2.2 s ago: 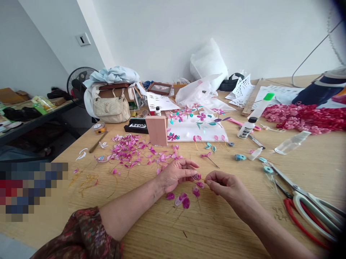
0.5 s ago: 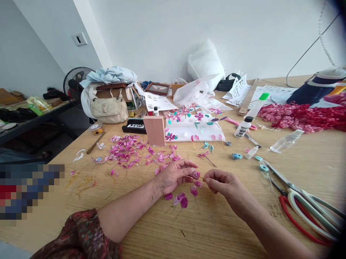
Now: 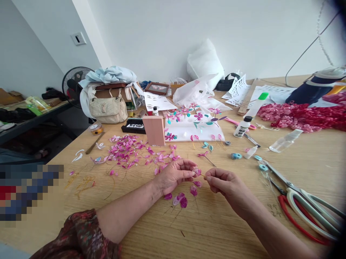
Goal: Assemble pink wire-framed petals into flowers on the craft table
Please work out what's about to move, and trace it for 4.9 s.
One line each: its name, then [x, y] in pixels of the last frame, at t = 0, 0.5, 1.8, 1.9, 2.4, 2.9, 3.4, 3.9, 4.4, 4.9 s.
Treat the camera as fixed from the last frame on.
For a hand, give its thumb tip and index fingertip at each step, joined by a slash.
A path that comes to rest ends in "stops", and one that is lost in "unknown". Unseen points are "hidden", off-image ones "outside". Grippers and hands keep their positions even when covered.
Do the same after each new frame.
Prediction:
pink wire-stemmed petal flower: [197, 172] [197, 172] [199, 168] [202, 164] [211, 157] [207, 160] [207, 159] [205, 159] [204, 161] [207, 164]
left hand: [196, 175]/[196, 166] [196, 175]/[197, 166] [194, 169]/[196, 166] [193, 169]/[196, 166] [196, 167]/[198, 164] [207, 164]/[206, 161] [207, 165]/[206, 162] [206, 166]/[205, 163] stops
right hand: [205, 177]/[208, 184] [204, 178]/[208, 183] [206, 173]/[208, 177] [208, 172]/[209, 174] [218, 164]/[217, 165] [216, 167]/[214, 166] [215, 168]/[217, 170] [213, 169]/[216, 171] [213, 167]/[214, 173] [211, 169]/[216, 178]

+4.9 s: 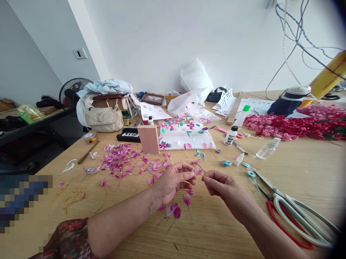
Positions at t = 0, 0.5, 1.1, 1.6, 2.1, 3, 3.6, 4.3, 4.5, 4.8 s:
pink wire-stemmed petal flower: [197, 171] [195, 175] [194, 177] [204, 168] [213, 161] [211, 165] stops
left hand: [196, 173]/[194, 172] [195, 171]/[196, 175] [195, 173]/[194, 175] [186, 166]/[190, 171] [198, 210]/[197, 210] [191, 229]/[196, 231] [189, 225]/[193, 227] [161, 162]/[168, 170] [155, 158]/[154, 168] [149, 160]/[147, 163]
right hand: [202, 177]/[207, 185] [200, 180]/[206, 189] [201, 182]/[203, 184] [210, 174]/[213, 180] [220, 167]/[222, 172] [223, 169]/[221, 174] [227, 167]/[227, 174] [200, 177]/[213, 191] [201, 178]/[211, 189] [200, 174]/[214, 188]

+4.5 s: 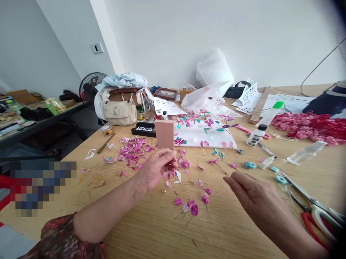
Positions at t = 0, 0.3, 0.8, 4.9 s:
left hand: [176, 153]/[174, 163] [170, 154]/[167, 157] [179, 166]/[175, 175] [170, 170]/[168, 167]
right hand: [225, 178]/[236, 191] [224, 174]/[239, 190] [216, 171]/[225, 183] unknown

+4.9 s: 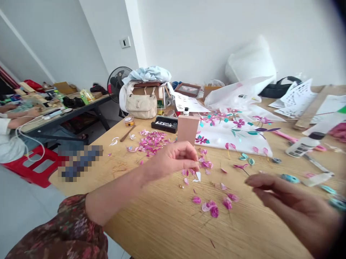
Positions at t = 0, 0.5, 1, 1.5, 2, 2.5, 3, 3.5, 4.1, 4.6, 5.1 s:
pink wire-framed petal cluster: [228, 204] [228, 204] [228, 204] [228, 204] [228, 204] [228, 204] [228, 204] [228, 204] [234, 205] [231, 186] [234, 186]
thin yellow thread: hidden [232, 193] [222, 190] [224, 192] [233, 177] [240, 187] [243, 185] [250, 182] [246, 180] [256, 192] [265, 204]
left hand: [198, 166]/[196, 163] [233, 194]/[228, 192] [225, 181]/[219, 190] [224, 189]/[214, 195] [238, 174]/[229, 181] [204, 199]/[206, 199] [214, 213]/[213, 205] [224, 204]/[228, 203] [233, 208]/[228, 204] [228, 184]/[227, 187] [227, 184]/[234, 190]

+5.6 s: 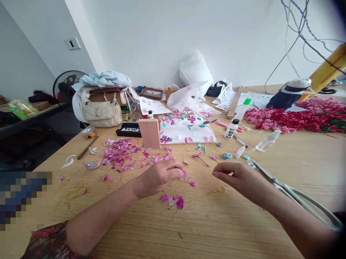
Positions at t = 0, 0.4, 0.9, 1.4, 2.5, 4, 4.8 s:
pink wire-framed petal cluster: [185, 175] [192, 174] [188, 176] [187, 176] [190, 179] [193, 182] [193, 182]
left hand: [177, 175]/[186, 179] [189, 178]/[196, 177] [194, 168]/[190, 172] [190, 169]/[185, 173] [192, 170]/[189, 178] [199, 182]/[195, 187] [198, 184]/[192, 190]
right hand: [212, 174]/[213, 181] [193, 172]/[197, 180] [192, 169]/[193, 177] [189, 174]/[191, 181] [190, 171]/[193, 178] [195, 173]/[199, 183] [193, 174]/[198, 183]

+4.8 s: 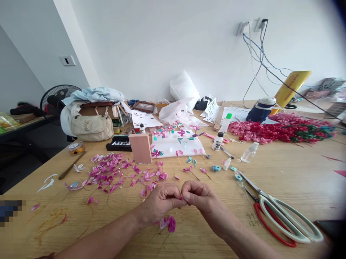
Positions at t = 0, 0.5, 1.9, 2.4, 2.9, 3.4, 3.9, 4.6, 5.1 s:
pink wire-framed petal cluster: [181, 201] [184, 202] [178, 191] [179, 192] [183, 204] [182, 198] [178, 187] stops
thin yellow thread: hidden hidden hidden hidden hidden hidden [206, 209] [195, 203] [185, 198]
left hand: [187, 202]/[182, 209] [186, 202]/[181, 208] [184, 195]/[181, 199] [184, 195]/[180, 202] [188, 202]/[181, 208] [185, 199]/[184, 204] [181, 190]/[182, 190] [180, 189]/[181, 186] [182, 193]/[184, 187]
right hand: [181, 191]/[187, 201] [181, 193]/[187, 201] [180, 189]/[184, 199] [182, 187]/[184, 191] [182, 194]/[187, 207] [187, 183]/[190, 194] [216, 204]/[212, 210] [218, 207]/[220, 216] [188, 194]/[185, 197]

